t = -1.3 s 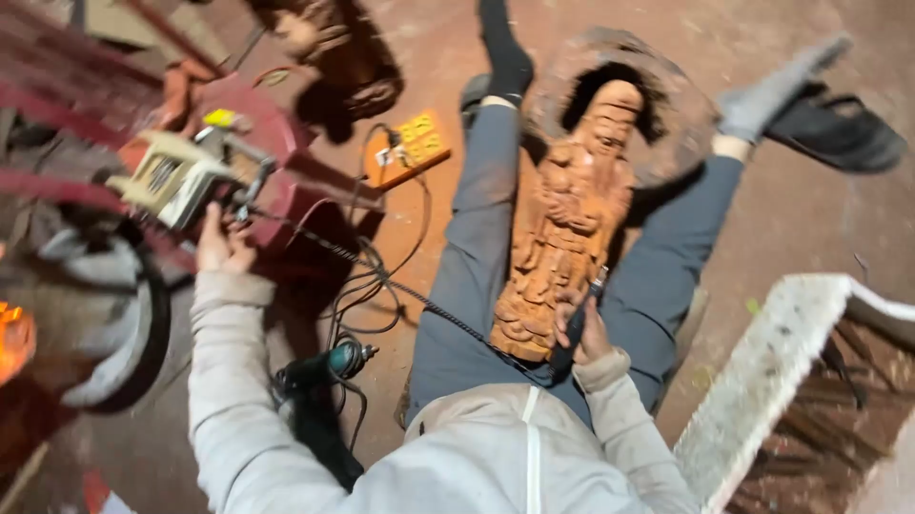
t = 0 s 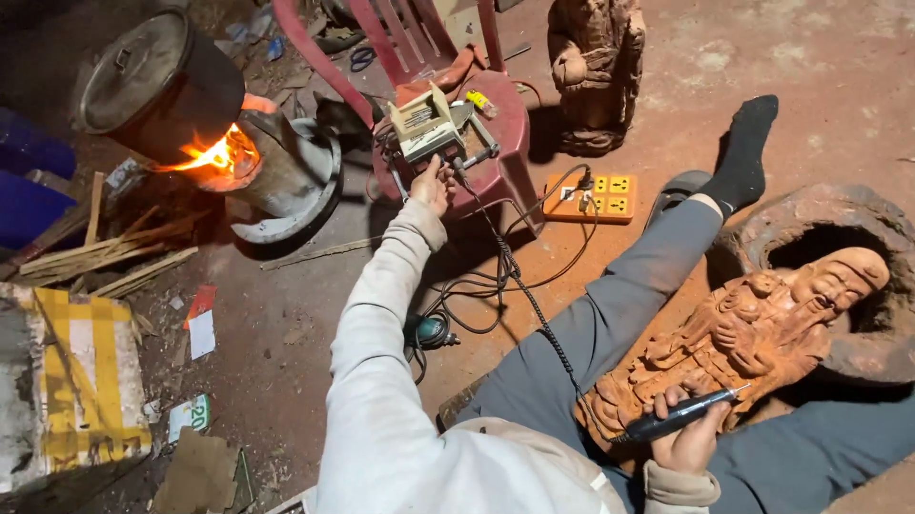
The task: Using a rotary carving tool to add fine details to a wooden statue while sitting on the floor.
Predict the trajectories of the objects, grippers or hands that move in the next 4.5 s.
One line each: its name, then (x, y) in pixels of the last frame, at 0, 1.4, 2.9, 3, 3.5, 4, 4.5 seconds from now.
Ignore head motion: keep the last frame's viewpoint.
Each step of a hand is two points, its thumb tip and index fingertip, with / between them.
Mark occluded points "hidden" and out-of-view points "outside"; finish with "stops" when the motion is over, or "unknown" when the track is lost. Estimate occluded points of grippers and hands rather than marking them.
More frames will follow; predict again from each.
black rotary carving handpiece: (675, 415) (662, 407) (639, 384) stops
left hand: (434, 154)/(446, 162) (415, 218)/(414, 213) (648, 403)/(671, 379) (650, 402)/(675, 379) (650, 404)/(674, 380) (644, 401)/(668, 378) (637, 400)/(664, 378)
right hand: (730, 402)/(691, 383) (712, 393)/(678, 380) (660, 383)/(636, 379) (661, 385)/(638, 380) (660, 383)/(636, 382) (674, 380)/(651, 394) (673, 379)/(647, 388)

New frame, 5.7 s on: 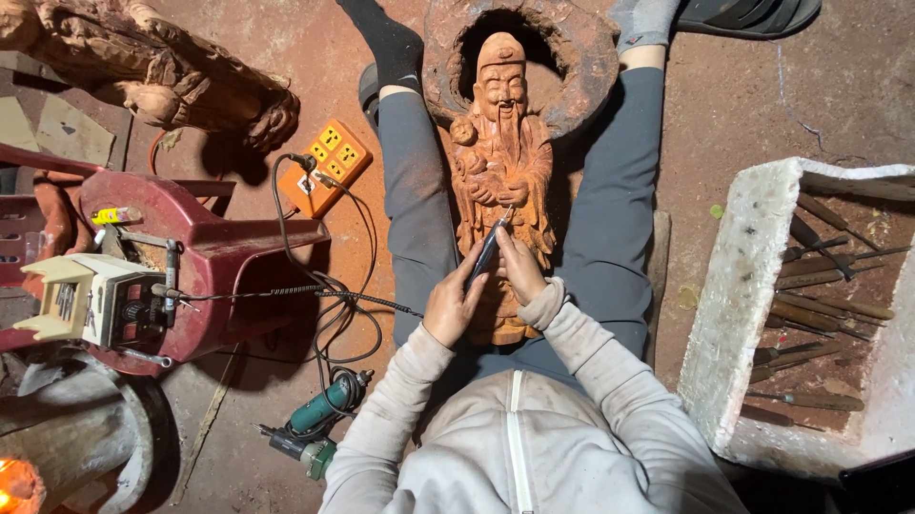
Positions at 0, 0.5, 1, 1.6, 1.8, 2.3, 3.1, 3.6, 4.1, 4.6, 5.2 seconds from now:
black rotary carving handpiece: (485, 254) (482, 256) (487, 253) (489, 252) (489, 252) (488, 252) (489, 255) (482, 248) (467, 218) (466, 219) (460, 227)
left hand: (486, 278)/(484, 241) (483, 280)/(480, 243) (486, 276)/(485, 241) (490, 274)/(487, 237) (491, 274)/(487, 237) (491, 274)/(485, 237) (494, 278)/(487, 240) (482, 271)/(480, 237) (457, 232)/(469, 202) (453, 232)/(465, 204) (450, 248)/(457, 209)
right hand: (500, 227)/(491, 249) (496, 226)/(489, 249) (503, 225)/(494, 249) (506, 227)/(498, 247) (506, 226)/(498, 247) (505, 225)/(496, 246) (503, 225)/(489, 247) (501, 212)/(481, 225) (498, 194)/(481, 209) (497, 196)/(480, 210) (490, 200)/(472, 211)

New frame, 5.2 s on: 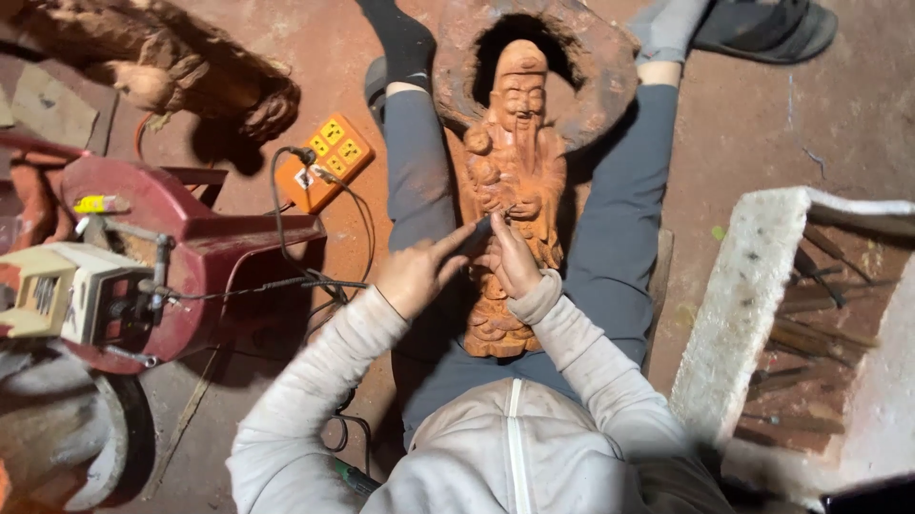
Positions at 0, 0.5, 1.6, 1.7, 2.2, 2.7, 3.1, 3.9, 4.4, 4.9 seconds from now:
black rotary carving handpiece: (469, 240) (484, 287) (503, 288) (503, 287) (504, 285) (500, 287) (498, 287) (503, 285) (475, 307) (489, 362)
left hand: (461, 262)/(470, 223) (284, 270)/(269, 256) (159, 255)/(178, 245) (159, 255)/(175, 246) (155, 254)/(176, 242) (157, 254)/(177, 241) (158, 253)/(174, 242) (237, 304)/(227, 288) (467, 367)/(472, 330) (482, 389)/(489, 391)
right hand: (498, 214)/(478, 223) (509, 232)/(487, 251) (517, 240)/(501, 258) (518, 240)/(501, 256) (518, 237)/(501, 255) (514, 240)/(497, 257) (512, 238)/(495, 256) (519, 235)/(503, 251) (498, 265)/(481, 276) (473, 368)/(475, 382)

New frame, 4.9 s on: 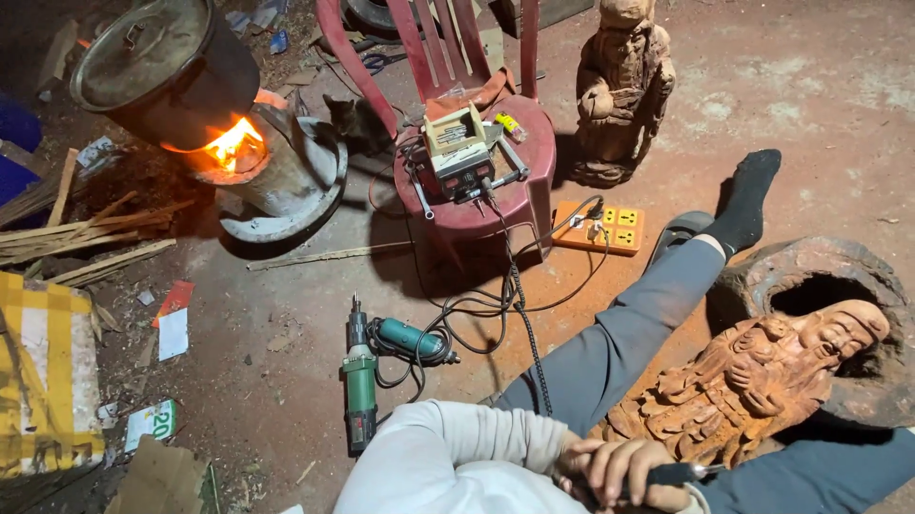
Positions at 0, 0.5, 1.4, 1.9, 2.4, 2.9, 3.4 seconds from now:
black rotary carving handpiece: (652, 477) (640, 449) (638, 438) (639, 439) (642, 437) (642, 429) (607, 412)
left hand: (609, 487)/(605, 494) (618, 495)/(617, 472) (619, 475)/(599, 470) (618, 477)/(606, 473) (617, 473)/(606, 468) (618, 464)/(604, 462) (607, 448)/(595, 453)
right hand: (656, 467)/(635, 477) (619, 431)/(610, 458) (717, 421)/(688, 407) (703, 419)/(679, 419) (711, 415)/(688, 415) (708, 407)/(687, 404) (660, 409)/(638, 390)

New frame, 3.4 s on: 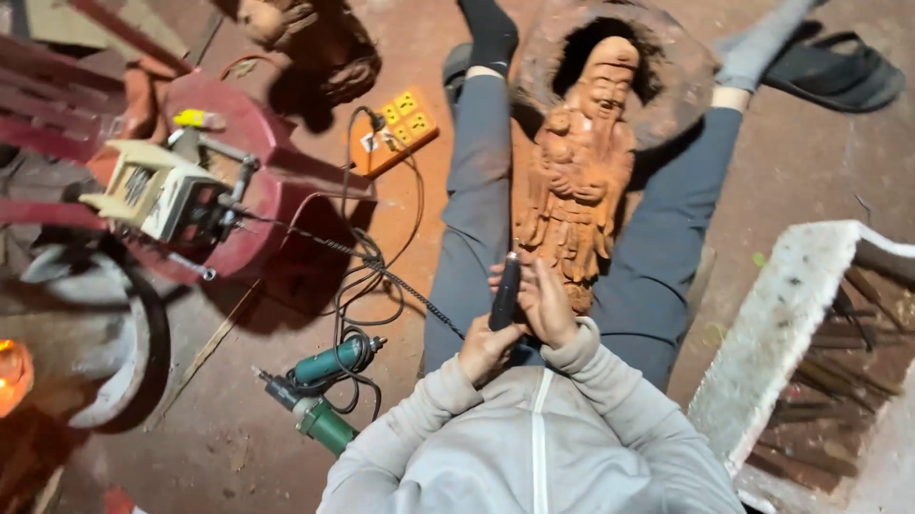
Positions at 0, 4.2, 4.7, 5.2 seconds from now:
black rotary carving handpiece: (505, 296) (638, 311) (644, 311) (649, 310)
left hand: (523, 324)/(516, 336) (219, 215)/(224, 207) (212, 194)/(227, 192) (226, 193)/(240, 191)
right hand: (542, 259)/(516, 257) (660, 281)/(658, 272) unknown

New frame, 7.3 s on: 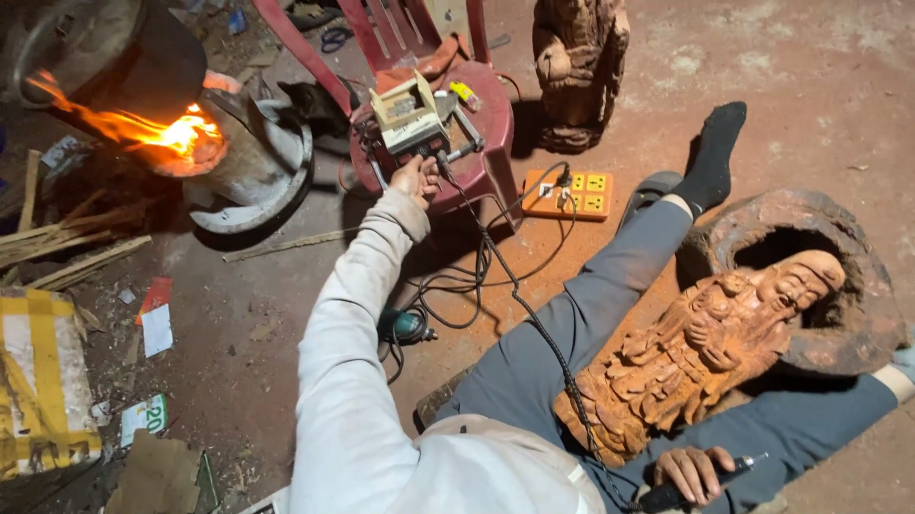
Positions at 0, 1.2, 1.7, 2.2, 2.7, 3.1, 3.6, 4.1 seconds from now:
black rotary carving handpiece: (692, 484) (657, 459) (633, 447) (609, 399) (613, 370) (621, 366) stops
left hand: (419, 152)/(436, 156) (388, 137)/(405, 145) (387, 130)/(396, 141) (528, 309)/(535, 296) (607, 381)/(620, 348) (620, 378)/(640, 355) (623, 377)/(644, 352) (628, 376)/(651, 350)
right hand: (729, 488)/(738, 466) (692, 440)/(674, 442) (667, 427)/(646, 418) (645, 378)/(626, 367) (636, 354)/(625, 354) (646, 353)/(632, 357) stops

